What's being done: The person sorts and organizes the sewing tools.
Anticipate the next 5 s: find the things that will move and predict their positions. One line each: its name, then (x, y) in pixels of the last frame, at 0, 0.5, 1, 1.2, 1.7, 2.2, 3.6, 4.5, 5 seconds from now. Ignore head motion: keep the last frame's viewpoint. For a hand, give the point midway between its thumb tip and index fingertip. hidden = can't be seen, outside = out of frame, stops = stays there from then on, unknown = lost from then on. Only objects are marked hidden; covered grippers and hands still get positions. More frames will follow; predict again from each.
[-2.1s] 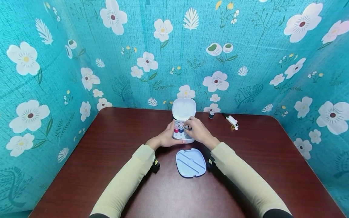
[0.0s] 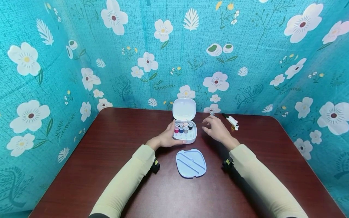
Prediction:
dark green thread spool: (212, 114) (212, 114) (212, 114) (212, 114) (212, 114) (212, 115) (205, 120) (201, 123) (199, 120)
right hand: (206, 126) (209, 126) (214, 123) (216, 122) (218, 118) (216, 115) (207, 119) (204, 120) (203, 116)

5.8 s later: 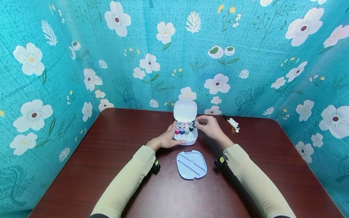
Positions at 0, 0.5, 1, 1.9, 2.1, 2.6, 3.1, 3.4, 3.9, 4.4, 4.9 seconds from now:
dark green thread spool: (196, 124) (195, 125) (194, 128) stops
right hand: (198, 123) (197, 125) (195, 126) (193, 129) stops

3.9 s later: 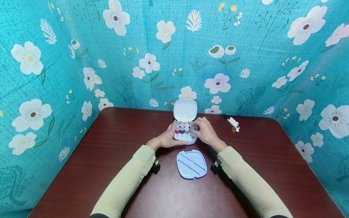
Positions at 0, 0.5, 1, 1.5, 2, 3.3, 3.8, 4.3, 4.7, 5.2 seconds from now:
right hand: (194, 129) (194, 130) (194, 130) (194, 131) (192, 134) (190, 157) (190, 163) stops

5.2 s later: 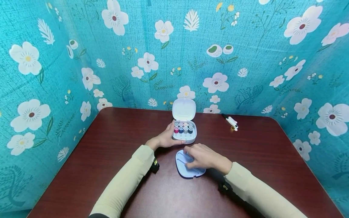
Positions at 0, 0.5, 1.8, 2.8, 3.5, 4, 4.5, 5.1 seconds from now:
light blue plastic insert tray: (190, 163) (190, 159) (191, 136) (186, 128) (184, 127) (184, 130) stops
right hand: (187, 161) (187, 157) (190, 133) (187, 124) (184, 123) (184, 126) stops

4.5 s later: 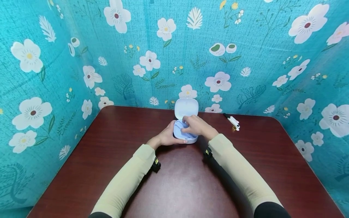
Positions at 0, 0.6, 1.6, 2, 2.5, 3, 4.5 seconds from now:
right hand: (185, 127) (185, 127) (191, 131) (192, 134) (196, 135) (208, 133) (238, 129)

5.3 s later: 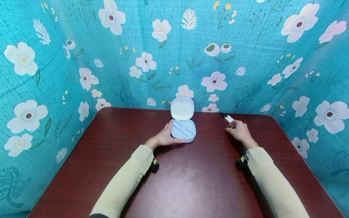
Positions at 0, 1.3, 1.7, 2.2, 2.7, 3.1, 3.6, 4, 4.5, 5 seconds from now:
gold ring thimble: (227, 128) (210, 125) (205, 123) (196, 122) (189, 121) (187, 121) stops
right hand: (231, 128) (214, 126) (208, 124) (199, 122) (191, 121) (189, 122) (189, 123) (193, 123) (199, 124) (210, 126)

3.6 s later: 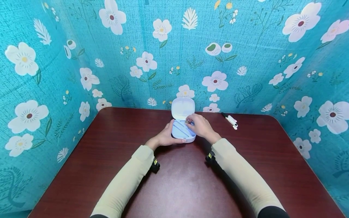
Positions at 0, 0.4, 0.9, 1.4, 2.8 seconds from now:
right hand: (189, 123) (194, 123) (200, 124) (211, 126) (238, 129)

